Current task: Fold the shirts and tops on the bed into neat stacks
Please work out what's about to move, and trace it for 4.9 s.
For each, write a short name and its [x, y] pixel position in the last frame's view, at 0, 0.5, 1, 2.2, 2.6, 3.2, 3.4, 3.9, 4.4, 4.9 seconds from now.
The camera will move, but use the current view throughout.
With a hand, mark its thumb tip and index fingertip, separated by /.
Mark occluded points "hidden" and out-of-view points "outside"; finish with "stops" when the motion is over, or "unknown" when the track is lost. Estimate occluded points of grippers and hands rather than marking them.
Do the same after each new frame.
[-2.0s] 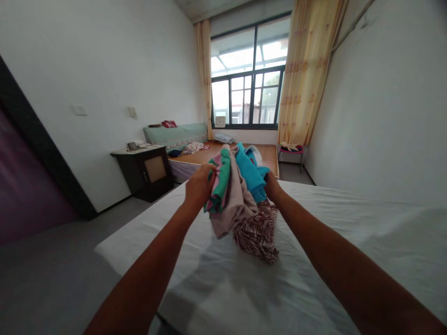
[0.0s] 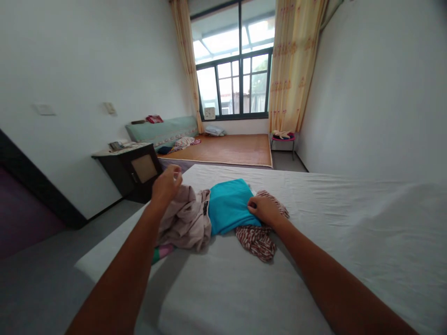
turquoise shirt: [231, 206] [237, 205] [234, 194] hidden hidden [206, 207] [206, 209] [196, 171] [194, 198] [201, 194]
left hand: [181, 175]/[181, 170] [230, 206]/[230, 205] [218, 158]/[217, 157] unknown
right hand: [249, 208]/[249, 208] [257, 199]/[256, 200] [265, 189]/[262, 190] [261, 194]/[258, 198] [256, 196]/[254, 199] [252, 201]/[250, 202] [252, 203]/[250, 204] stops

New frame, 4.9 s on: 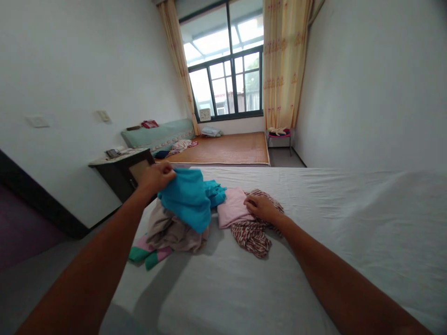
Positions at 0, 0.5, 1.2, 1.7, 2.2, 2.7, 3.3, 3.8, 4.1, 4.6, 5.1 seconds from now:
red and white striped shirt: [254, 232] [254, 232] [254, 232] [254, 232] [254, 232] [254, 232] [259, 215] [259, 208] [259, 209] [257, 209] [252, 192]
light pink top: [233, 207] [233, 207] [240, 204] [231, 183] [186, 174] [203, 169] [210, 187] [225, 188] [226, 181] [187, 179] [187, 179]
left hand: [169, 171]/[168, 170] [183, 172]/[185, 167] [235, 210]/[232, 209] [216, 169]/[215, 169] [187, 146]/[184, 147] [172, 155]/[170, 154] [250, 227]/[250, 223] [223, 201]/[227, 193] [216, 176]/[218, 177] [231, 200]/[234, 195] [210, 183]/[215, 182]
right hand: [247, 204]/[245, 206] [252, 196]/[250, 197] [255, 198]/[252, 198] [256, 195]/[254, 195] [256, 197]/[253, 197] [256, 196]/[253, 198] [265, 189]/[265, 189] [290, 175]/[283, 180] [278, 180]/[275, 184] [272, 187]/[267, 186] [294, 173]/[297, 171]

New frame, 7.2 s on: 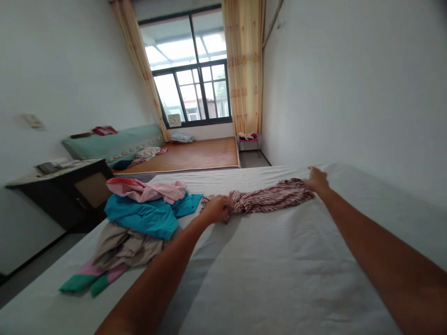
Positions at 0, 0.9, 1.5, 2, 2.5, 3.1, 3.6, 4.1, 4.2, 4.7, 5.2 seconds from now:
red and white striped shirt: [262, 200] [256, 201] [264, 217] [263, 215] [263, 217] [263, 216] [265, 216] [260, 208] [260, 208] [255, 204] [264, 222]
left hand: [227, 208]/[234, 209] [214, 200]/[215, 204] [218, 218]/[220, 216] [208, 199]/[209, 200] unknown

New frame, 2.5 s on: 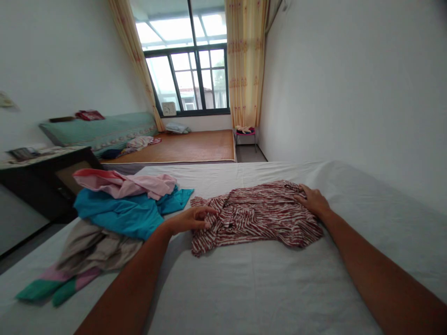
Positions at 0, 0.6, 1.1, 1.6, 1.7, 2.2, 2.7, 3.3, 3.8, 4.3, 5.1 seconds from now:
red and white striped shirt: [256, 215] [255, 215] [257, 215] [253, 206] [253, 206] [248, 202] [256, 223] [258, 223] [261, 223] [256, 221] [254, 203]
right hand: [297, 195]/[298, 187] [296, 194]/[294, 191] [308, 168]/[308, 168] [296, 165]/[295, 162] [293, 174]/[293, 174] [301, 226]/[297, 222] [330, 221]/[333, 229] [320, 225]/[324, 229] [363, 224]/[358, 219] [353, 252]/[349, 252] [317, 189]/[317, 190]

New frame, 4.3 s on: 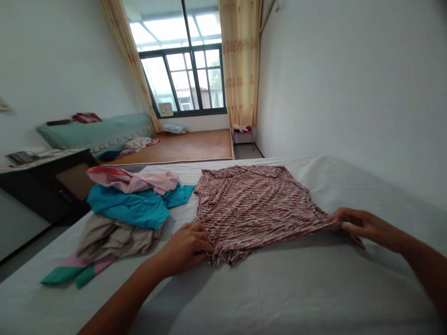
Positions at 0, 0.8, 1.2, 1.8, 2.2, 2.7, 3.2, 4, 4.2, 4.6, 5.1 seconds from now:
red and white striped shirt: [254, 208] [252, 194] [250, 193] [253, 199] [253, 199] [251, 198] stops
left hand: [208, 256]/[215, 257] [213, 190]/[213, 189] [200, 212]/[197, 203] [191, 215]/[190, 219] [211, 205]/[216, 197] [218, 199]/[220, 198] [219, 200]/[220, 199] [212, 190]/[212, 185] [219, 196]/[221, 191] [234, 213]/[239, 205] [232, 211]/[231, 201]
right hand: [337, 228]/[334, 230] [309, 178]/[309, 180] [308, 191]/[313, 195] unknown

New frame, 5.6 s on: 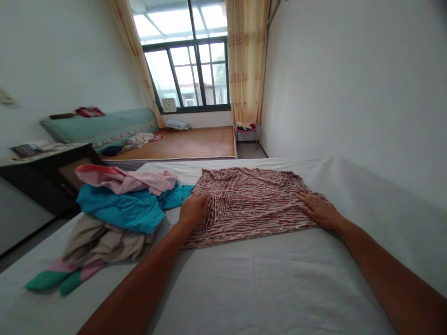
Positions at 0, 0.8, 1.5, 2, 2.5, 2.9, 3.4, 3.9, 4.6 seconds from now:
turquoise shirt: [127, 207] [117, 202] stops
left hand: [207, 200]/[210, 199] [175, 195]/[177, 193] [178, 195]/[178, 195] [205, 210]/[209, 202] [204, 208]/[207, 202] [201, 207]/[205, 201] [200, 175]/[202, 172] [193, 163]/[194, 163] [222, 178]/[220, 177]
right hand: [300, 207]/[296, 196] [303, 209]/[297, 199] [310, 204]/[310, 197] [318, 202]/[314, 196] [290, 189]/[284, 183] [282, 163]/[283, 165] [281, 163]/[281, 161] unknown

